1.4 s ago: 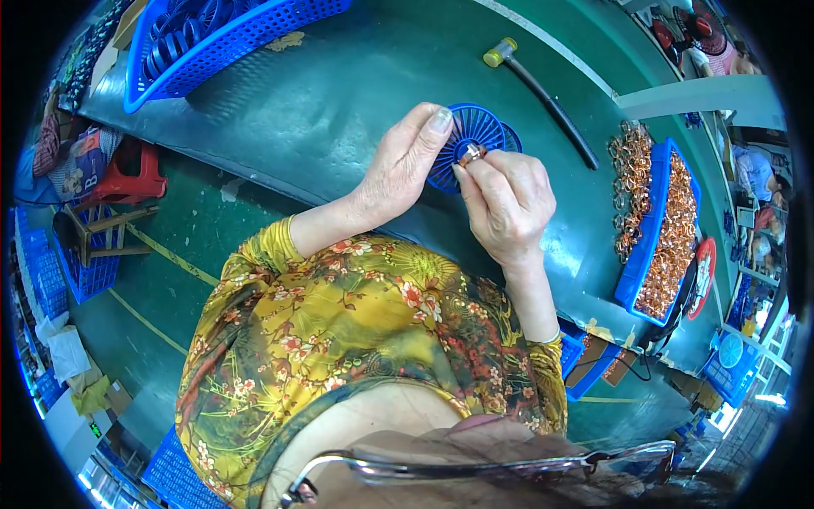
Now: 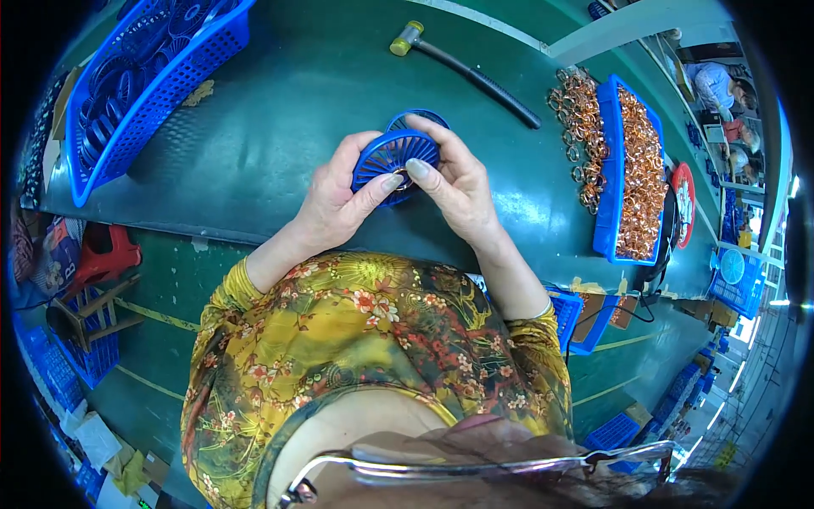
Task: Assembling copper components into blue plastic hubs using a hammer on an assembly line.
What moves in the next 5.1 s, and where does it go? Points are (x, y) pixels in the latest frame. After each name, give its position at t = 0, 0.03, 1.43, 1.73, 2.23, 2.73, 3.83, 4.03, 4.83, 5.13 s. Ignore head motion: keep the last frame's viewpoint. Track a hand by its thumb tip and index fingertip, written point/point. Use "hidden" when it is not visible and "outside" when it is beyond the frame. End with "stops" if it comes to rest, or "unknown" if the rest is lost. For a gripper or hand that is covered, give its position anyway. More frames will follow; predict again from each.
blue plastic fan grille: (396, 165) (395, 166) (346, 112) stops
blue plastic fan grille: hidden hidden hidden (88, 126) (356, 110) (394, 121) (406, 149) (401, 150) (295, 111) (295, 111)
copper ring: hidden hidden hidden hidden (449, 123) (410, 126) (415, 163) (409, 163) hidden hidden
left hand: (396, 181)/(385, 140) (396, 181)/(385, 140) (105, 117)/(94, 131) (90, 121)/(77, 124) (327, 98)/(336, 99) (389, 140)/(375, 118) (411, 164)/(401, 120) (398, 160)/(389, 120) (126, 93)/(105, 99) (105, 118)/(102, 97)
right hand: (411, 166)/(407, 123) (410, 167)/(407, 123) (558, 99)/(566, 98) (546, 102)/(553, 109) (442, 141)/(453, 134) (404, 146)/(411, 136) (418, 151)/(426, 113) (420, 146)/(426, 111) (526, 84)/(540, 86) (517, 79)/(530, 84)

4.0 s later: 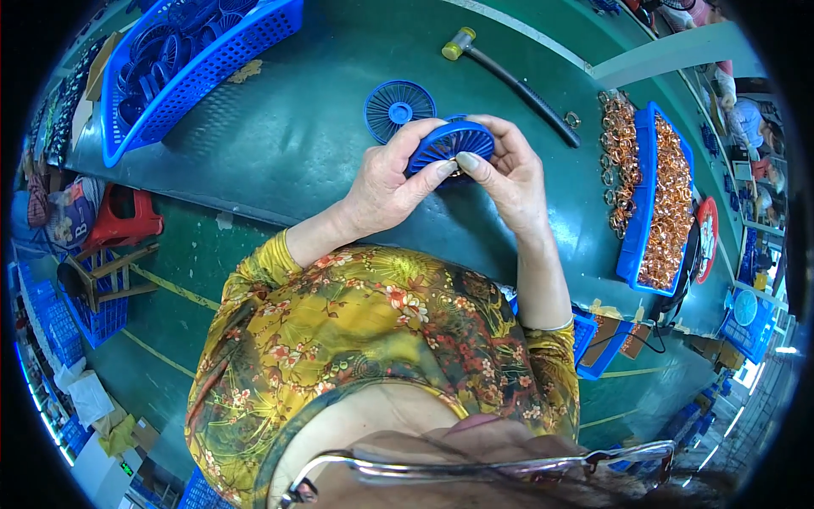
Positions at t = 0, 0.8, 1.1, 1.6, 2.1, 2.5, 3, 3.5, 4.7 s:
blue plastic fan grille: (450, 153) (344, 99) stops
blue plastic fan grille: hidden hidden hidden (172, 81) (363, 97) (428, 119) (436, 127) (435, 154) (281, 90)
copper ring: (572, 120) hidden hidden hidden hidden (496, 120) (440, 130) hidden hidden
left hand: (444, 163)/(440, 122) (170, 62)/(147, 65) (144, 86)/(143, 64) (182, 94)/(161, 103) (361, 118)/(335, 102) (397, 109)/(400, 110) (422, 151)/(417, 123) (436, 151)/(439, 115) (317, 98)/(306, 80)
right hand: (467, 151)/(474, 118) (569, 103)/(582, 106) (560, 97)/(573, 103) (562, 93)/(566, 101) (559, 97)/(567, 103) (488, 136)/(503, 130) (435, 142)/(445, 137) (433, 171)/(433, 135) (598, 114)/(608, 128)

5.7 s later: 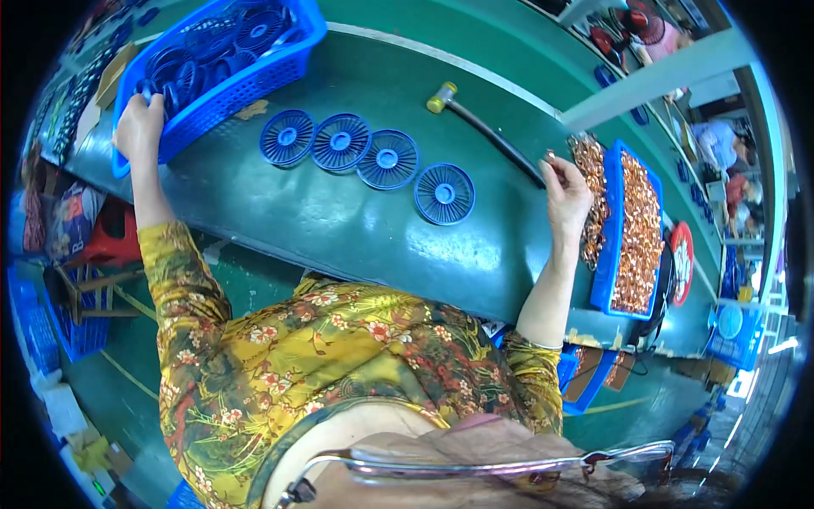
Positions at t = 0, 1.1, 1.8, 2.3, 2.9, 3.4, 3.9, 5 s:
blue plastic fan grille: (150, 97) (434, 177) (447, 206) (451, 201) (443, 188) (446, 224) (481, 225) (535, 193)
copper ring: (549, 155) (444, 181) (450, 208) (469, 211) (451, 197) (465, 219) (477, 240) hidden
left hand: (157, 95)/(146, 102) (419, 196)/(415, 169) (434, 212)/(444, 175) (436, 197)/(443, 170) (436, 203)/(436, 162) (453, 226)/(453, 193) (472, 246)/(487, 206) (444, 408)/(473, 394)
right hand: (543, 166)/(548, 160) (434, 197)/(444, 192) (442, 225)/(451, 210) (460, 223)/(471, 218) (446, 216)/(453, 198) (450, 240)/(451, 211) (488, 230)/(496, 202) (511, 164)/(524, 151)

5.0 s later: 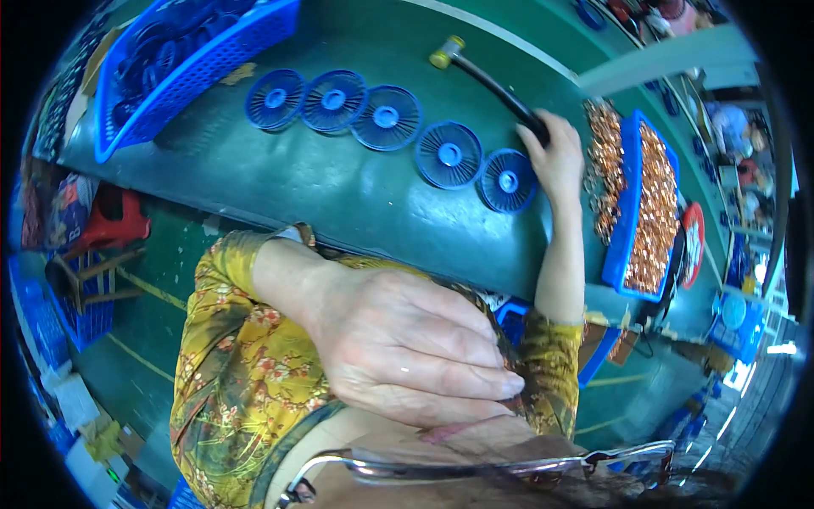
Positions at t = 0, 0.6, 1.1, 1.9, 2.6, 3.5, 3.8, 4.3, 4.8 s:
blue plastic fan grille: (385, 117) (385, 117) (385, 117) (385, 117) (385, 117) (385, 117) (385, 117) (385, 117) outside
blue plastic fan grille: (449, 155) (449, 155) (449, 155) (449, 155) (449, 155) (449, 155) (449, 155) (449, 155) outside
blue plastic fan grille: (333, 101) (333, 101) (333, 101) (333, 101) (341, 103) (399, 57) (408, 47) stops
blue plastic fan grille: (275, 99) (275, 99) (275, 99) (275, 99) (275, 99) (309, 119) (313, 119) (392, 143) outside
yellow-headed mallet with black handle: (493, 88) (600, 197) (557, 226) (495, 222) (420, 214) (408, 118) (364, 126) (503, 150) outside
left hand: (446, 407)/(479, 392) (497, 212)/(542, 148) (495, 209)/(538, 129) (404, 161)/(447, 75) (340, 132)/(351, 44) (316, 148)/(298, 67) (325, 150)/(298, 69) (384, 182)/(410, 131) outside
right hand: (526, 129)/(540, 117) (595, 244)/(591, 229) (555, 274)/(564, 250) (509, 262)/(515, 231) (465, 247)/(463, 213) (448, 174)/(443, 140) (411, 163)/(412, 134) (512, 184)/(536, 182) (496, 15)/(518, 22)

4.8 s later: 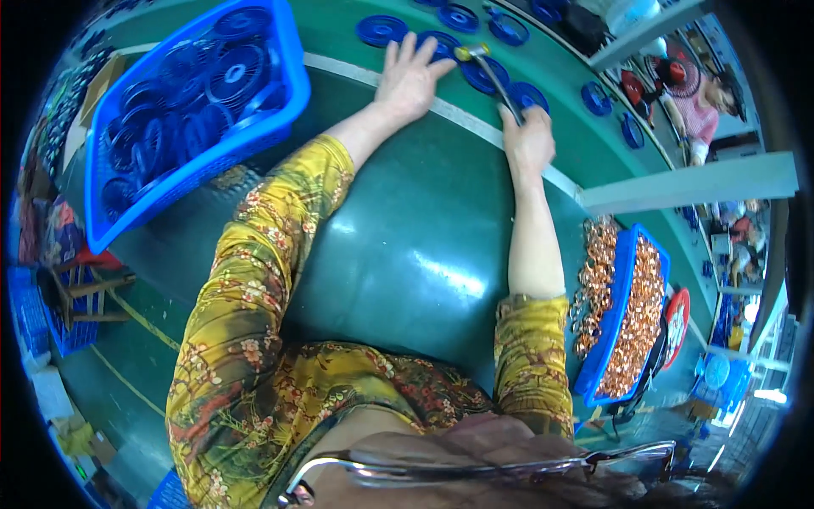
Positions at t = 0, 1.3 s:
yellow-headed mallet with black handle: (499, 87) (446, 176)
large blue perforated basket of grilles: (191, 115) (284, 71)
left hand: (433, 76)/(454, 63) (140, 82)/(133, 91)
right hand: (505, 111)/(527, 119) (349, 87)/(353, 83)

